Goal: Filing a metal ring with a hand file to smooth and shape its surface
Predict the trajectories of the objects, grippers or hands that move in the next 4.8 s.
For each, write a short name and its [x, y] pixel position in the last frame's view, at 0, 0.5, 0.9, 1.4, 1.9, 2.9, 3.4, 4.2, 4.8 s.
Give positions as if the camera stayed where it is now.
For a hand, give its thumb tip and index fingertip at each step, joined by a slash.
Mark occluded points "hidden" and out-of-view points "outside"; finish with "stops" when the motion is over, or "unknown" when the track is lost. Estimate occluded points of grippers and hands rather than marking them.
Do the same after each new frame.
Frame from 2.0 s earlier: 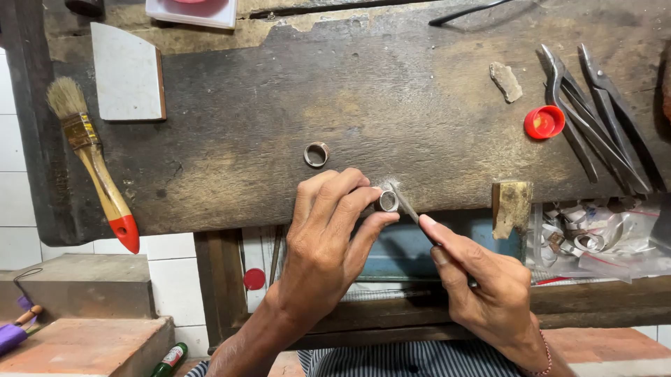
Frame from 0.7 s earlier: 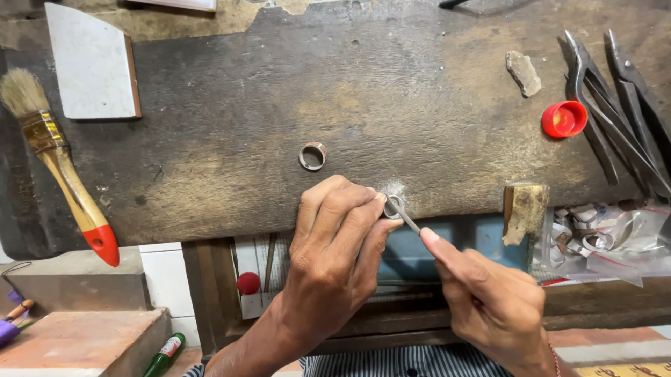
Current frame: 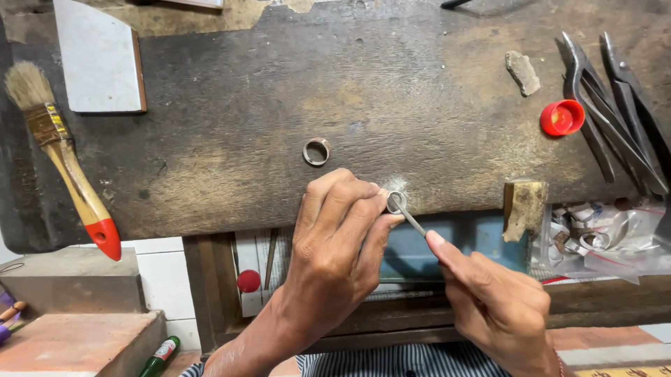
hand file with red handle: [414, 223] [413, 217] [409, 202] [428, 197] [424, 205] [428, 202] [415, 212] [409, 207] [414, 212]
left hand: [394, 212]/[388, 204] [393, 211]/[387, 203] [397, 212]/[386, 208] [400, 216]/[391, 201] [407, 221]/[390, 194] [413, 224]/[391, 196] [404, 215]/[392, 201] stops
right hand: [452, 266]/[438, 238] [448, 262]/[434, 232] [445, 249]/[433, 216] [462, 246]/[453, 217] [453, 253]/[444, 220] [453, 254]/[447, 222] [448, 266]/[439, 234] [447, 258]/[435, 225] [452, 261]/[437, 228]

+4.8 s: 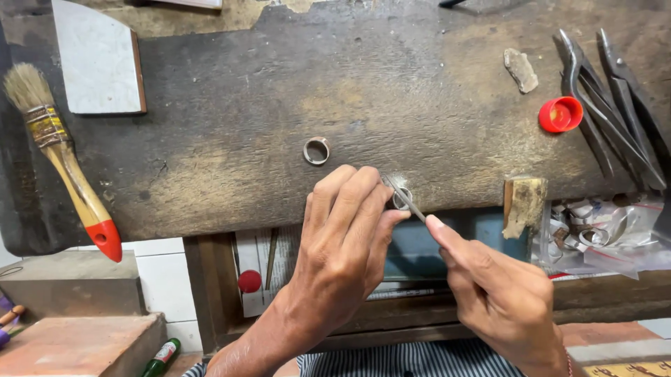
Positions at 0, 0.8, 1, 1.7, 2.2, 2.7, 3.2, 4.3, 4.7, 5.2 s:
hand file with red handle: [413, 207] [398, 178] [417, 204] [406, 180] [403, 185] [422, 184] [406, 182] [403, 183] [415, 196] [410, 182]
right hand: [451, 256]/[436, 224] [443, 226]/[423, 198] [456, 257]/[443, 223] [449, 230]/[429, 204] [443, 243]/[428, 211] [460, 239]/[447, 207] [446, 231]/[431, 202] [441, 236]/[428, 203] [445, 249]/[435, 216] [451, 232]/[433, 202]

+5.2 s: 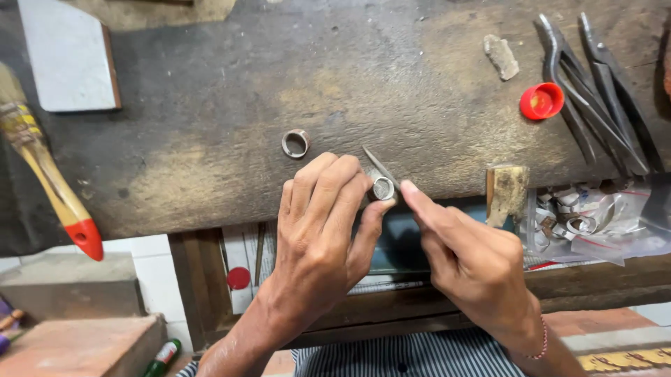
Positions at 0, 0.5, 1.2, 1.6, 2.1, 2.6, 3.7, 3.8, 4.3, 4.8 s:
bright silver ring: [383, 188] [432, 228] [433, 228] [429, 227] [398, 204] [387, 193] stops
hand file with red handle: [387, 174] [446, 200] [439, 205] [434, 207] [438, 194] [413, 183] [401, 200] [400, 195] [396, 196] [407, 191]
left hand: [382, 198]/[369, 183] [428, 251]/[424, 220] [427, 252]/[432, 214] [431, 255]/[427, 219] [404, 217]/[390, 196] [399, 210]/[373, 180] [395, 199]/[377, 181] [397, 200]/[378, 182] stops
right hand: [429, 222]/[410, 193] [457, 228]/[455, 217] [451, 230]/[454, 219] [444, 229]/[449, 220] [452, 228]/[453, 197] [435, 236]/[433, 203] [438, 246]/[423, 218] [436, 239]/[419, 209] [431, 246]/[418, 216] [438, 244]/[432, 209]

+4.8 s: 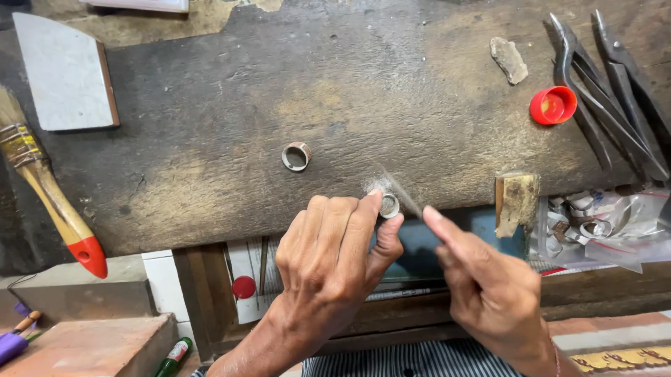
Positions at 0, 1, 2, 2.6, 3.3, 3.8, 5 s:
hand file with red handle: [409, 201] [389, 185] [391, 187] [407, 202] [405, 201] [407, 221] [390, 200]
left hand: [395, 219]/[379, 200] [395, 220]/[378, 201] [399, 218]/[379, 202] [401, 215]/[381, 203] [398, 220]/[374, 197] [396, 220]/[375, 202] [388, 219]/[374, 215]
right hand: [442, 256]/[435, 220] [434, 235]/[413, 203] [436, 236]/[418, 206] [451, 260]/[434, 222] [443, 253]/[430, 219] [445, 263]/[428, 235] [436, 249]/[413, 217]

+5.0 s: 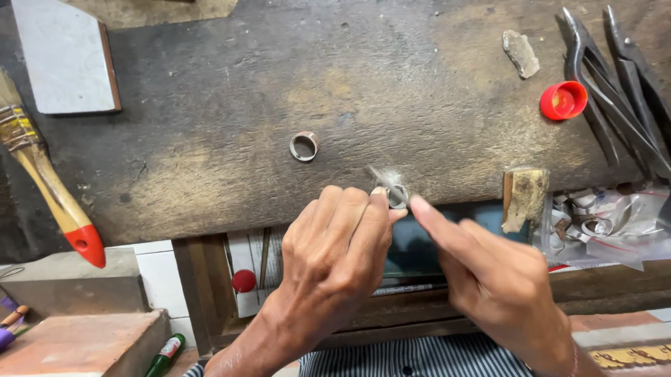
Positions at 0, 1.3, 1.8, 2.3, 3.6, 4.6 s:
hand file with red handle: [396, 192] [415, 206] [415, 207] [401, 183] [418, 211] [414, 209]
left hand: [397, 209]/[382, 205] [405, 211]/[387, 197] [402, 208]/[388, 192] [401, 212]/[387, 200] [400, 208]/[386, 206] [396, 205]/[385, 212]
right hand: [442, 241]/[420, 209] [454, 252]/[437, 221] [460, 251]/[440, 221] [442, 240]/[428, 202] [460, 263]/[445, 232] [454, 256]/[436, 227]

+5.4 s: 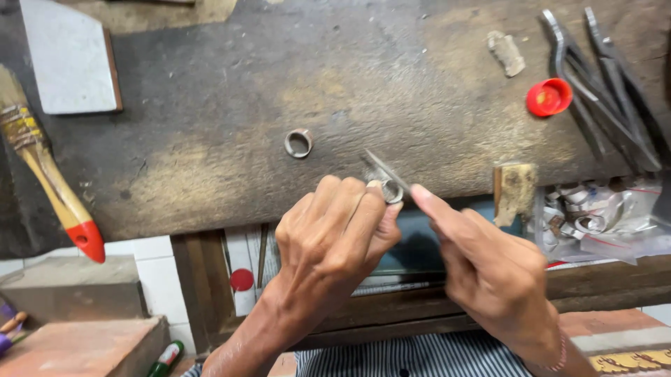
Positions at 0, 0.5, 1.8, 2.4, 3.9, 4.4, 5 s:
bright silver ring: [391, 192] [391, 192] [394, 191] [431, 223] [434, 234] [418, 222] [414, 218]
hand file with red handle: [397, 179] [403, 182] [399, 159] [446, 209] [459, 193] [426, 171] [412, 173]
left hand: [388, 195]/[374, 214] [387, 194]/[374, 214] [399, 201]/[377, 207] [425, 247]/[432, 211] [429, 254]/[436, 217] [420, 249]/[413, 209] [416, 245]/[410, 204]
right hand: [444, 230]/[423, 197] [455, 232]/[431, 202] [432, 215]/[423, 175] [447, 234]/[454, 225] [465, 221]/[465, 201] [447, 221]/[452, 189] [437, 217]/[434, 187]

